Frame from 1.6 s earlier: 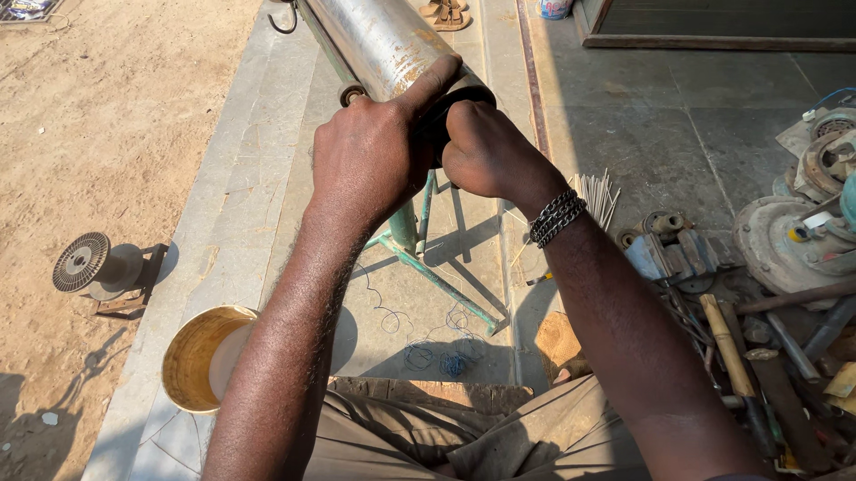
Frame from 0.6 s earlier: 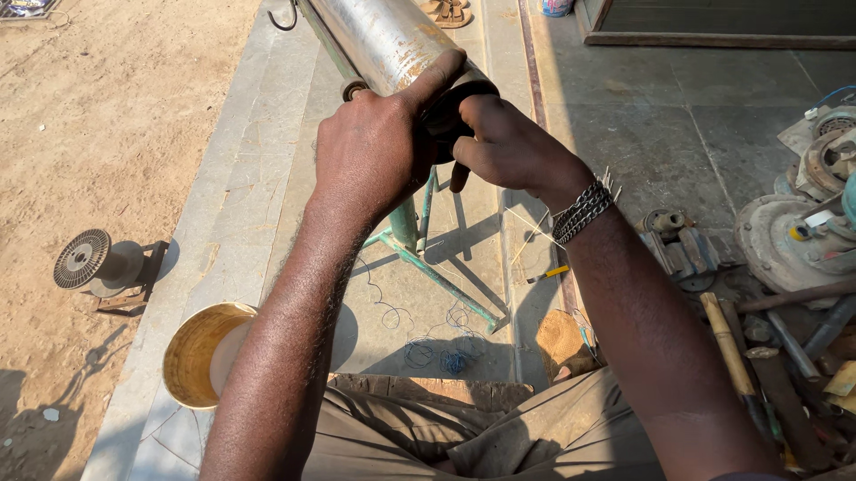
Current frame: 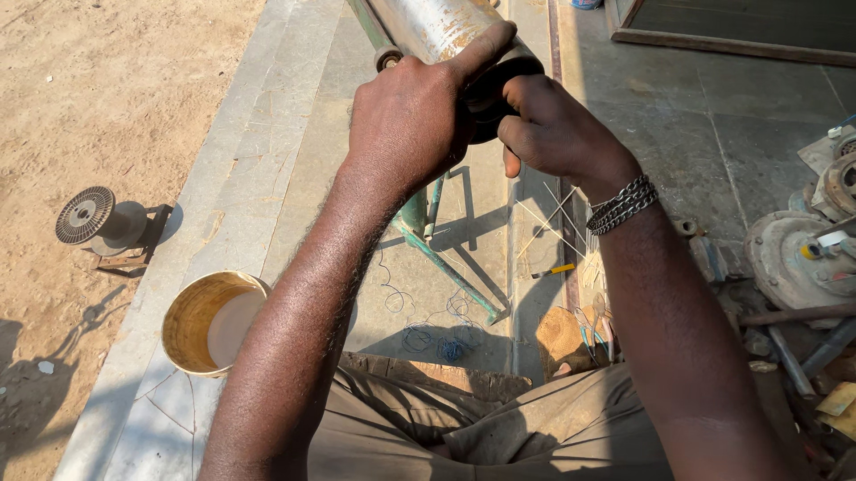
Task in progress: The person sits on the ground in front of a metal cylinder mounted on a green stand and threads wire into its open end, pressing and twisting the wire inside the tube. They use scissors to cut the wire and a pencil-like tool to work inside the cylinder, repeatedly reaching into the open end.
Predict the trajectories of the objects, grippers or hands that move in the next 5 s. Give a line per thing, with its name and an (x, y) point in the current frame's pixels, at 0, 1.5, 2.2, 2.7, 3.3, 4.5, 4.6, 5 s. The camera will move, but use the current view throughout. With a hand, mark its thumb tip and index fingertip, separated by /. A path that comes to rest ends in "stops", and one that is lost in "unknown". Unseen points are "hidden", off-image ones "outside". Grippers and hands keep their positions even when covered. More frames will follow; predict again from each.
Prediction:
steel cylinder motor casing: (441, 27) outside outside outside outside outside outside outside
thin blue wire: hidden (491, 127) (496, 151) (485, 129) (485, 118) (469, 104) (469, 99) (457, 125)
left hand: (466, 115)/(506, 17) (471, 141)/(469, 127) (465, 157)/(463, 133) (456, 144)/(444, 126) (450, 148)/(443, 122) (470, 132)/(433, 46) stops
right hand: (505, 128)/(493, 127) (498, 130)/(499, 118) (538, 145)/(530, 148) (483, 143)/(493, 106) (498, 148)/(497, 149) (517, 121)/(507, 104) (508, 124)/(496, 103) (493, 125)/(480, 126)

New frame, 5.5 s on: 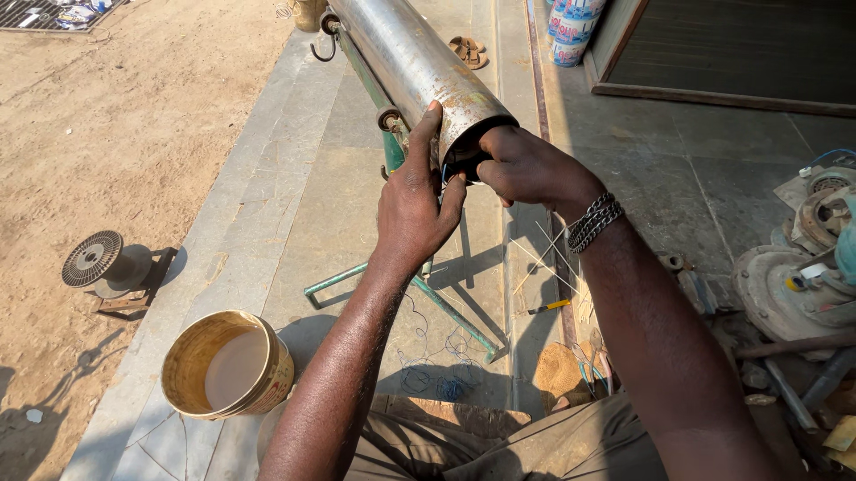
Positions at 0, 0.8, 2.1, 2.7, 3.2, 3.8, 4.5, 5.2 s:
steel cylinder motor casing: (415, 60) (420, 72) (415, 69) (416, 71) (398, 50) stops
thin blue wire: (445, 174) (443, 174) (442, 173) hidden hidden hidden (489, 174) (451, 198)
left hand: (461, 176)/(429, 103) (457, 182)/(427, 104) (447, 186)/(425, 105) (453, 190)/(448, 155) (452, 192)/(448, 167) (447, 196)/(444, 171) (463, 192)/(455, 181) (419, 196)/(408, 171)
right hand: (479, 173)/(461, 166) (477, 179)/(469, 172) (474, 174)/(479, 157) (484, 176)/(466, 162) (464, 172)/(459, 158) (460, 173)/(454, 162) (513, 167)/(519, 161) (468, 212)/(462, 204)

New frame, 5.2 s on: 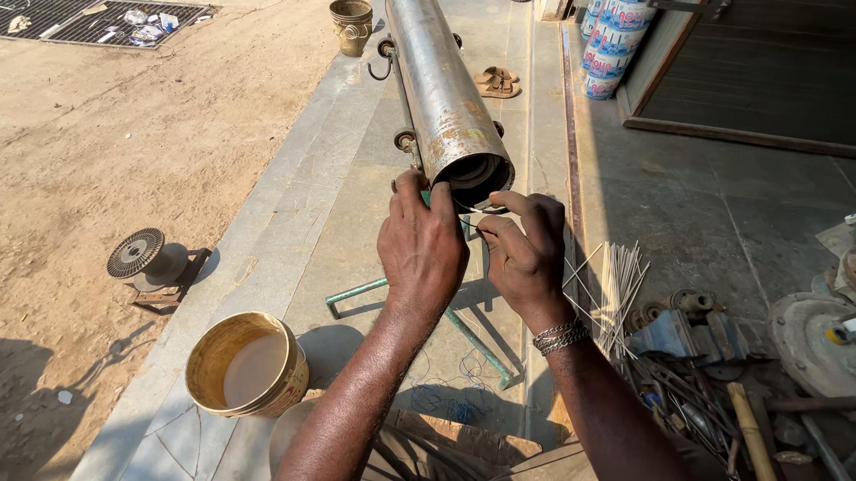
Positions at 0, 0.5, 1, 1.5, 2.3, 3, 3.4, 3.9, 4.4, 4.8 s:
thin blue wire: (475, 218) (396, 190) (441, 194) (443, 195) (446, 195) (446, 201) (462, 204) (445, 196) (441, 191) (412, 242)
left hand: (444, 214)/(436, 189) (396, 197)/(380, 194) (429, 225)/(429, 204) (448, 201)/(435, 189) (438, 208)/(432, 196) (442, 220)/(434, 191) (434, 223)/(443, 199) (411, 197)/(446, 190) (397, 193)/(437, 183) (416, 190)/(466, 171)
right hand: (490, 233)/(485, 225) (430, 223)/(422, 216) (435, 227)/(426, 217) (454, 179)/(445, 179) (455, 184)/(454, 175) (457, 224)/(458, 217) (466, 221)/(469, 213) (451, 223)/(450, 217) (445, 219)/(446, 212) (461, 223)/(464, 214)

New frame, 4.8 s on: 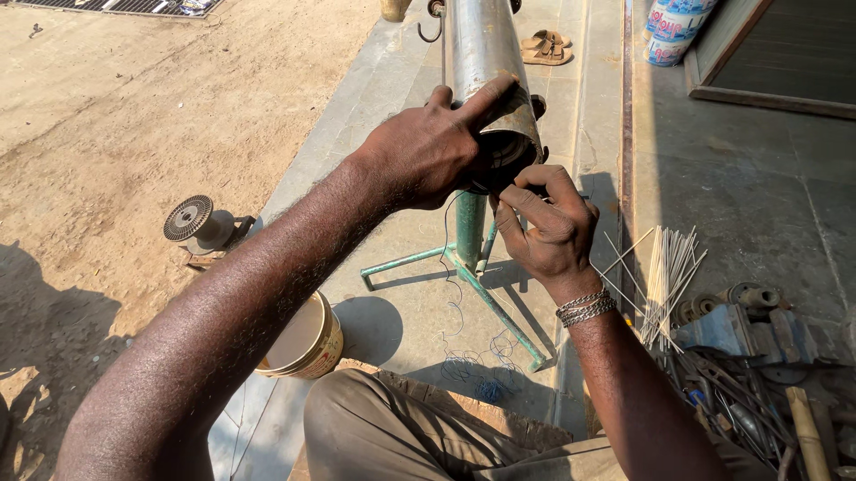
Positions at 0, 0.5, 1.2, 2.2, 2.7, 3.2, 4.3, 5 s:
steel cylinder motor casing: (484, 56) (484, 59) (486, 84) (480, 82) (471, 88) (463, 87) (500, 94) (505, 95)
thin blue wire: (448, 220) (442, 216) (423, 224) (423, 217) (450, 176) (448, 170) (506, 175) (512, 176)
left hand: (455, 165)/(510, 145) (466, 167)/(517, 145) (450, 153)/(481, 115) (436, 154)/(474, 142) (423, 157)/(429, 130) (413, 166)/(411, 95) (474, 164)/(470, 83) (479, 165)/(475, 81)
right hand: (501, 202)/(505, 192) (503, 191)/(506, 188) (510, 214)/(501, 208) (494, 201)/(489, 196) (463, 204)/(464, 202) (458, 195)/(449, 172) (516, 183)/(567, 122) (517, 161)/(551, 120)

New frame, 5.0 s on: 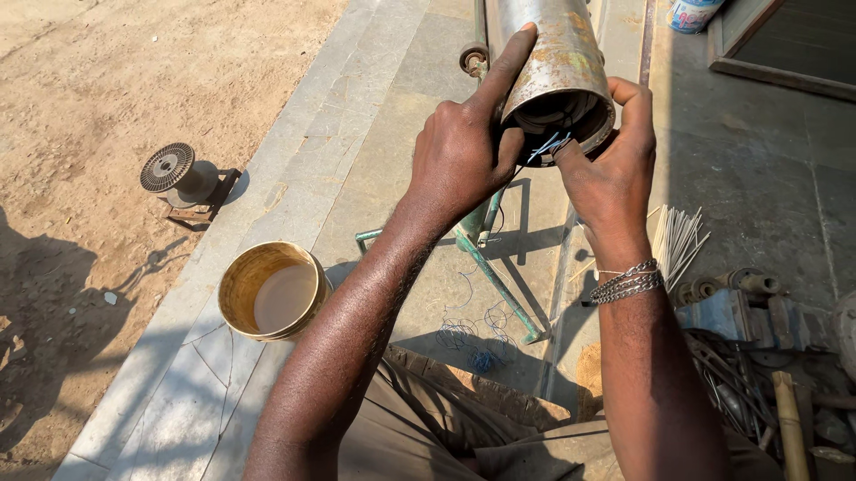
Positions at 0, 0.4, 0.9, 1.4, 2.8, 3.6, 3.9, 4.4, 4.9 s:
steel cylinder motor casing: (551, 51) (539, 43) (541, 35) (534, 13) outside outside outside outside outside
thin blue wire: (547, 147) (535, 149) (537, 148) (529, 156) (526, 152) (540, 146) stops
left hand: (509, 132)/(521, 30) (488, 140)/(498, 38) (497, 139)/(504, 33) (506, 169)/(480, 112) (520, 163)/(518, 145) (528, 158)/(523, 144) (529, 156)/(520, 142) (534, 158)/(525, 144) (522, 155)/(521, 136)
right hand: (552, 131)/(598, 85) (537, 138)/(583, 84) (564, 168)/(580, 160) (537, 163)/(556, 136) (523, 165)/(535, 150) (548, 153)/(557, 126) (546, 163)/(557, 143) (543, 155)/(551, 144) (539, 129)/(540, 122)

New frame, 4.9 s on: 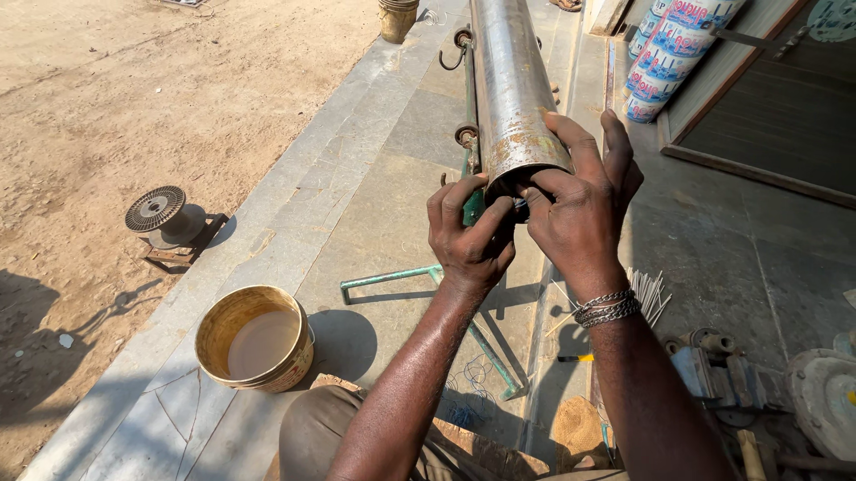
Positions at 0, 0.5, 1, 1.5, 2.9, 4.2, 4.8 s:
thin blue wire: (520, 204) (514, 203) (519, 207) (497, 241) (514, 248) (521, 247) (534, 225)
left hand: (507, 214)/(507, 198) (504, 214)/(498, 202) (491, 221)/(494, 203) (485, 283)/(491, 293) (496, 286)/(505, 274) (508, 290)/(507, 286) (534, 257)/(531, 274)
right hand: (522, 193)/(523, 187) (528, 219)/(534, 195) (522, 218)/(527, 204) (533, 199)/(536, 189) (550, 210)/(553, 216) (552, 214)/(557, 205) (565, 190)/(566, 195)

